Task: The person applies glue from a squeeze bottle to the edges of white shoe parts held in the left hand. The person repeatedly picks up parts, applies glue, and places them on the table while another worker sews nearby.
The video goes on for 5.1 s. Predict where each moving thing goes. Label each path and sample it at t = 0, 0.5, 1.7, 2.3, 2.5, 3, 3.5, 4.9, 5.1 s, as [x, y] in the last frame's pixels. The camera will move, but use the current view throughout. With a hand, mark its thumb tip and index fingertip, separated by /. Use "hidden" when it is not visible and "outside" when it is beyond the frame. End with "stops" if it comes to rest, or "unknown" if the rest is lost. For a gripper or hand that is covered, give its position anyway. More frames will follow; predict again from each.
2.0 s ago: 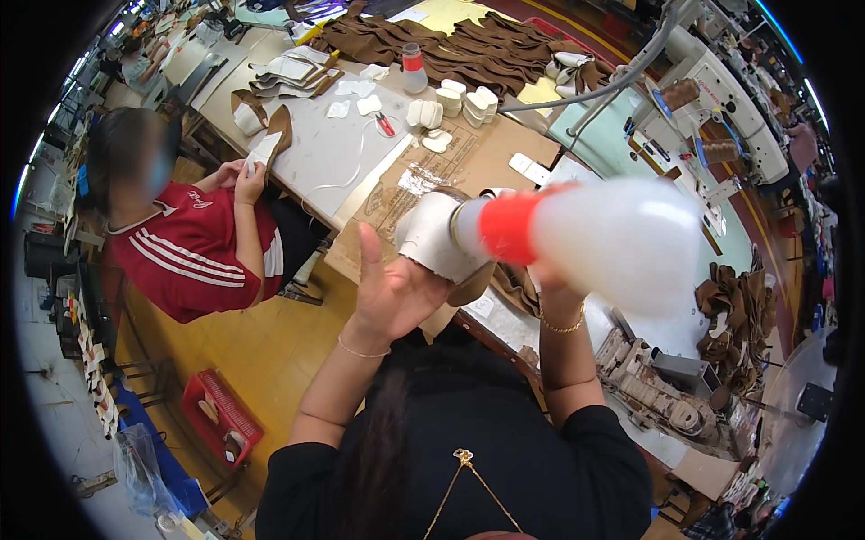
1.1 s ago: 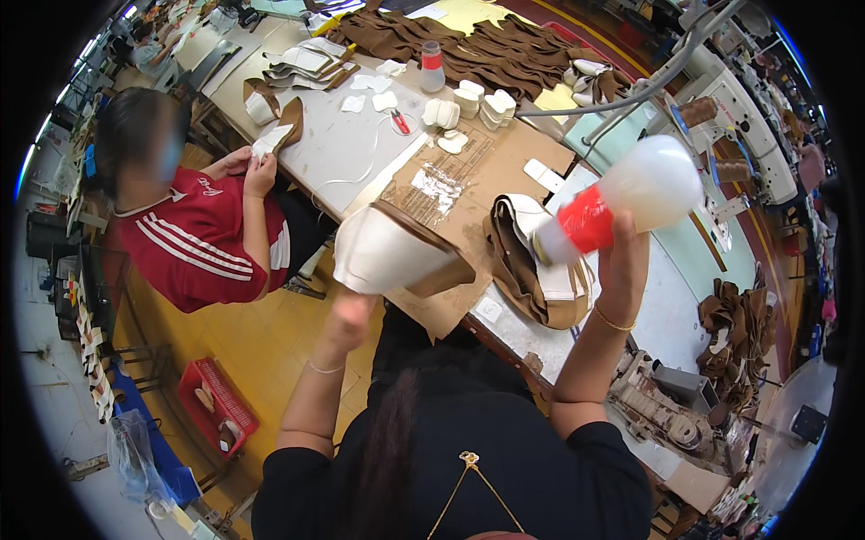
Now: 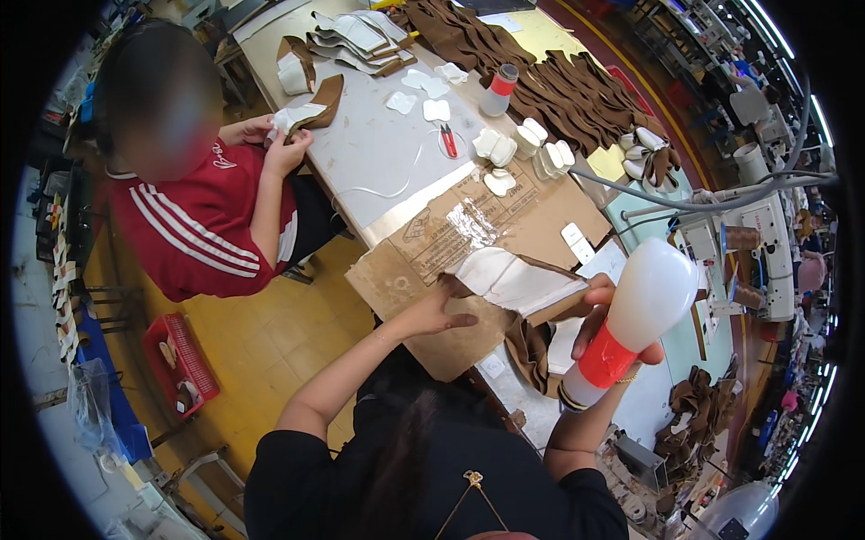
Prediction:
glue squeeze bottle with red band: [632, 319] [547, 303] [611, 365] [606, 372] [598, 356] [588, 346] [678, 390] [619, 445] [616, 442]
white-lined brown shoe upper: [520, 285] [463, 214] [482, 263] stops
white-lined brown shoe upper: [554, 351] [554, 351] [573, 328] [556, 336] [549, 334] [581, 385] [580, 401] [597, 421] [599, 410]
left hand: [475, 316]/[465, 278] [405, 205]/[414, 184] [565, 311]/[551, 317] [558, 300]/[559, 303] [557, 285]/[563, 292] [555, 287]/[592, 291] [553, 336]/[566, 317] [487, 333]/[586, 358] [475, 323]/[580, 352]
right hand: [661, 354]/[592, 282] [554, 309]/[540, 286] [628, 375]/[597, 350] [634, 370]/[604, 351] [627, 353]/[595, 333] [618, 344]/[585, 323] [678, 424]/[680, 353] [557, 461]/[614, 405] [569, 436]/[630, 392]

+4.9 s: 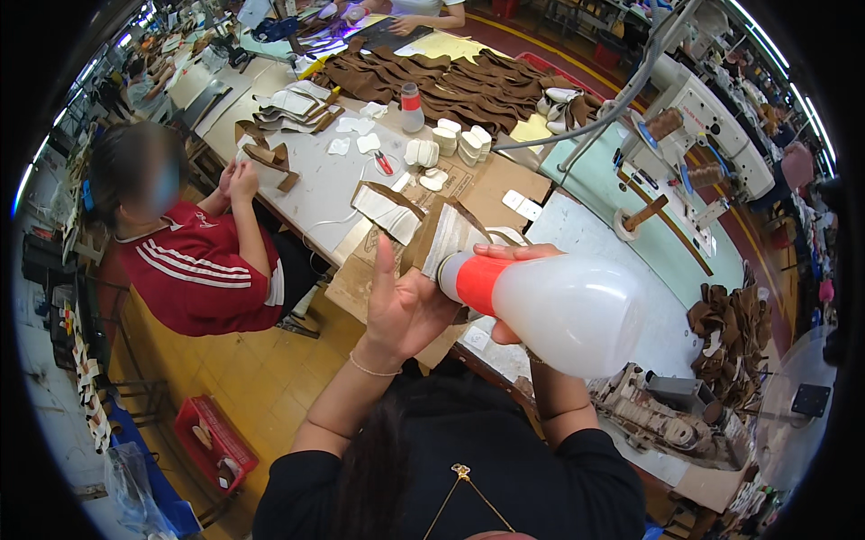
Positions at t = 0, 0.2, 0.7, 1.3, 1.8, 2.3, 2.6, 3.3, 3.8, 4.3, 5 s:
glue squeeze bottle with red band: [543, 304] [546, 307] [552, 287] [624, 241] [583, 230] [594, 244] [542, 303] [547, 309] [627, 266] [578, 296] [572, 265]
white-lined brown shoe upper: [446, 243] [452, 241] [450, 252] [429, 261] [435, 273] [452, 268] [436, 233] [435, 245] [448, 291] [446, 279] [457, 264]
left hand: [374, 239]/[478, 240] [368, 239]/[472, 238] [361, 231]/[454, 222] [350, 215]/[426, 207] [342, 248]/[425, 229] [371, 244]/[456, 234] [359, 243]/[461, 229] [357, 249]/[472, 244] [383, 256]/[455, 251] [365, 260]/[443, 241] [377, 255]/[477, 249]
right hand: [478, 338]/[507, 258] [489, 315]/[525, 245] [490, 294]/[538, 233] [617, 256]/[629, 211] [543, 261]/[565, 205] [568, 263]/[586, 205] [480, 322]/[516, 244] [488, 331]/[528, 244] [606, 288]/[630, 227] [535, 309]/[580, 228] [524, 298]/[555, 222]

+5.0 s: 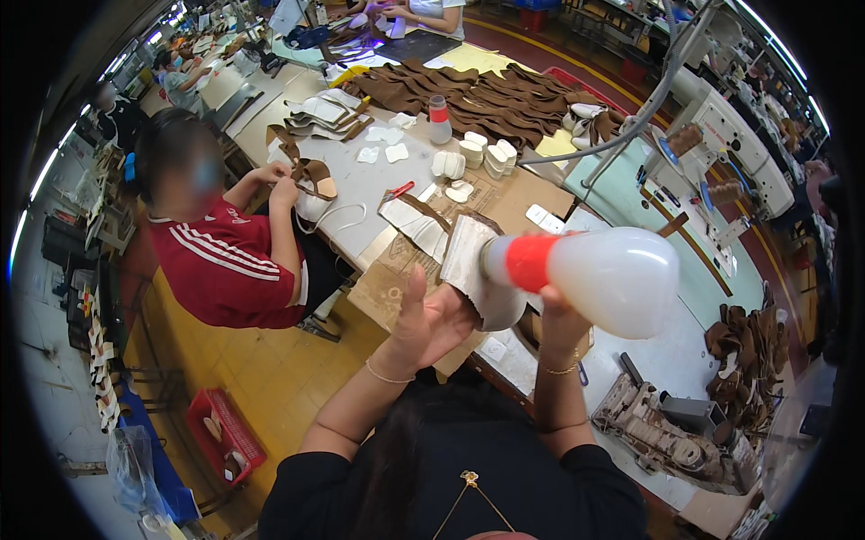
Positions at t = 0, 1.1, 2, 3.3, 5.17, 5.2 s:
glue squeeze bottle with red band: [584, 274] [615, 232] [604, 262] [545, 270] [606, 260] [605, 267]
white-lined brown shoe upper: [474, 270] [487, 276] [447, 280] [450, 250] [455, 294] [454, 294]
left hand: [397, 256]/[495, 257] [406, 281]/[490, 265] [367, 247]/[445, 244] [373, 239]/[475, 238] [386, 258]/[456, 257] [386, 258]/[456, 256]
right hand: [535, 303]/[570, 232] [546, 239]/[569, 210] [560, 289]/[590, 229] [483, 300]/[508, 237] [556, 269]/[569, 239] [552, 273]/[566, 241]

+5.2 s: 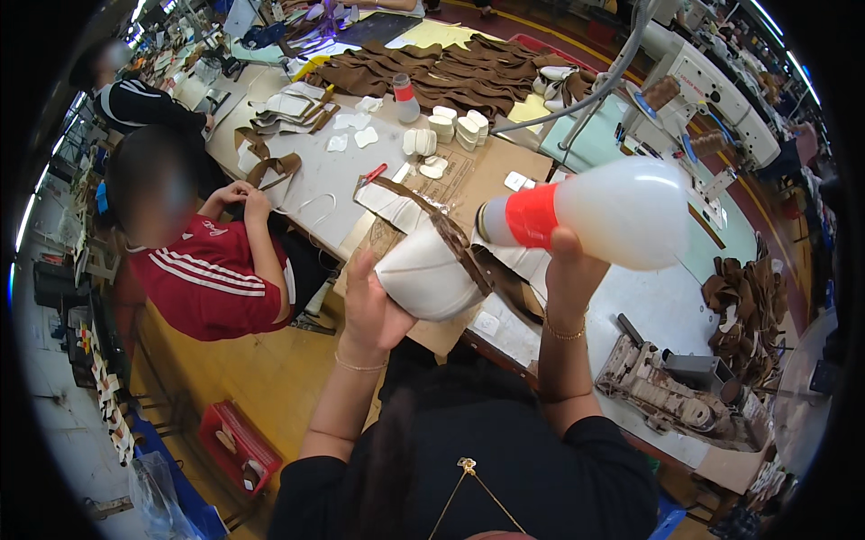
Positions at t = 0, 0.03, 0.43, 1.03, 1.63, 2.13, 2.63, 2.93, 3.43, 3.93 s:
glue squeeze bottle with red band: [588, 215] [588, 222] [542, 221] [527, 287] [521, 299] [531, 293] [583, 182] [539, 220] [544, 270] [601, 183]
white-lined brown shoe upper: [434, 267] [433, 267] [428, 243] [411, 228] [409, 228] [409, 246] [428, 261] [422, 231] [427, 240] [429, 249]
left hand: [356, 239]/[431, 229] [357, 239]/[431, 228] [350, 231]/[448, 222] [314, 233]/[427, 208] [309, 230]/[421, 202] [330, 238]/[413, 211] [333, 253]/[417, 228] [353, 245]/[444, 227] [324, 233]/[434, 213] [311, 220]/[417, 198]
right hand: [534, 229]/[546, 196] [530, 233]/[543, 199] [468, 258]/[494, 209] [471, 304]/[485, 224] [470, 313]/[484, 243] [490, 318]/[521, 215] [536, 193]/[546, 176] [473, 248]/[491, 208] [490, 287]/[509, 215] [567, 190]/[586, 160]

